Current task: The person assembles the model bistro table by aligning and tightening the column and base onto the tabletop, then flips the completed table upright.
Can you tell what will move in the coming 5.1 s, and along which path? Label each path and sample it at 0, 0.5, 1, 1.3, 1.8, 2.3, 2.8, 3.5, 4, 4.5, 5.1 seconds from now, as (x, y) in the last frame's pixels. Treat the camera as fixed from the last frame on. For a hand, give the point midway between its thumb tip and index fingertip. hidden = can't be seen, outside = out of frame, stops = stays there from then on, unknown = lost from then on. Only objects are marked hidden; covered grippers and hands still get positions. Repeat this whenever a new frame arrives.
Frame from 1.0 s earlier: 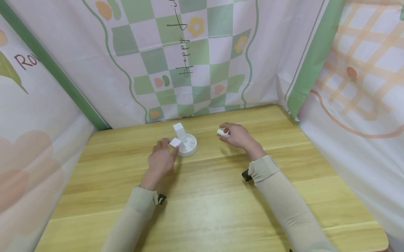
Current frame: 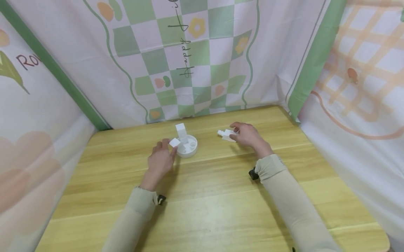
white model table leg: (229, 135) (228, 136) (229, 135) (229, 134) (227, 134) (223, 134) (219, 134) (210, 136) (206, 137) (203, 138) (198, 138)
right hand: (238, 131) (240, 132) (241, 136) (240, 136) (238, 134) (235, 133) (230, 133) (221, 135) (216, 136) (210, 135) (205, 135)

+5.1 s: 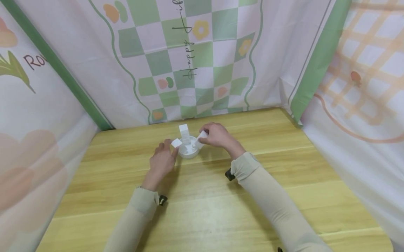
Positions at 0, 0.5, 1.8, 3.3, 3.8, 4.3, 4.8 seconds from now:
white model table leg: (201, 139) (196, 137) (194, 137) stops
right hand: (207, 136) (203, 133) (203, 133) (198, 138) (200, 138) (200, 135) (201, 133)

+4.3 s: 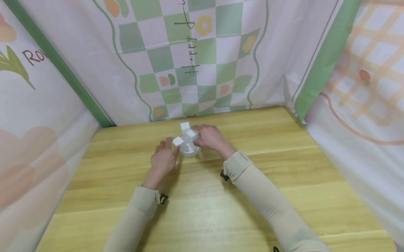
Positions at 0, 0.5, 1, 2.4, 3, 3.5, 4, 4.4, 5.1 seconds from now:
white model table leg: (192, 137) (194, 136) (198, 139) (198, 140) (198, 140) (198, 140) (198, 141) (199, 137) (199, 130)
left hand: (184, 142) (184, 142) (184, 142) (184, 143) (187, 148) (190, 149) (190, 150) (189, 145) (188, 139)
right hand: (201, 133) (203, 132) (207, 137) (208, 140) (211, 144) (210, 148) (209, 148) (208, 146) (207, 140)

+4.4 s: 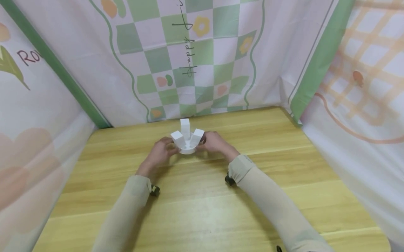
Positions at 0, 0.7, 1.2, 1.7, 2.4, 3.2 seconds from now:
white round model tabletop with legs: (187, 145) (188, 140) (187, 137) (189, 136) (191, 135) (193, 138)
white model table leg: (197, 137) (196, 130) (197, 126) (197, 121) (202, 124) (203, 145)
left hand: (187, 146) (185, 139) (186, 138) (186, 136) (188, 135) (191, 139)
right hand: (206, 146) (205, 141) (206, 135) (209, 133) (211, 133) (213, 138)

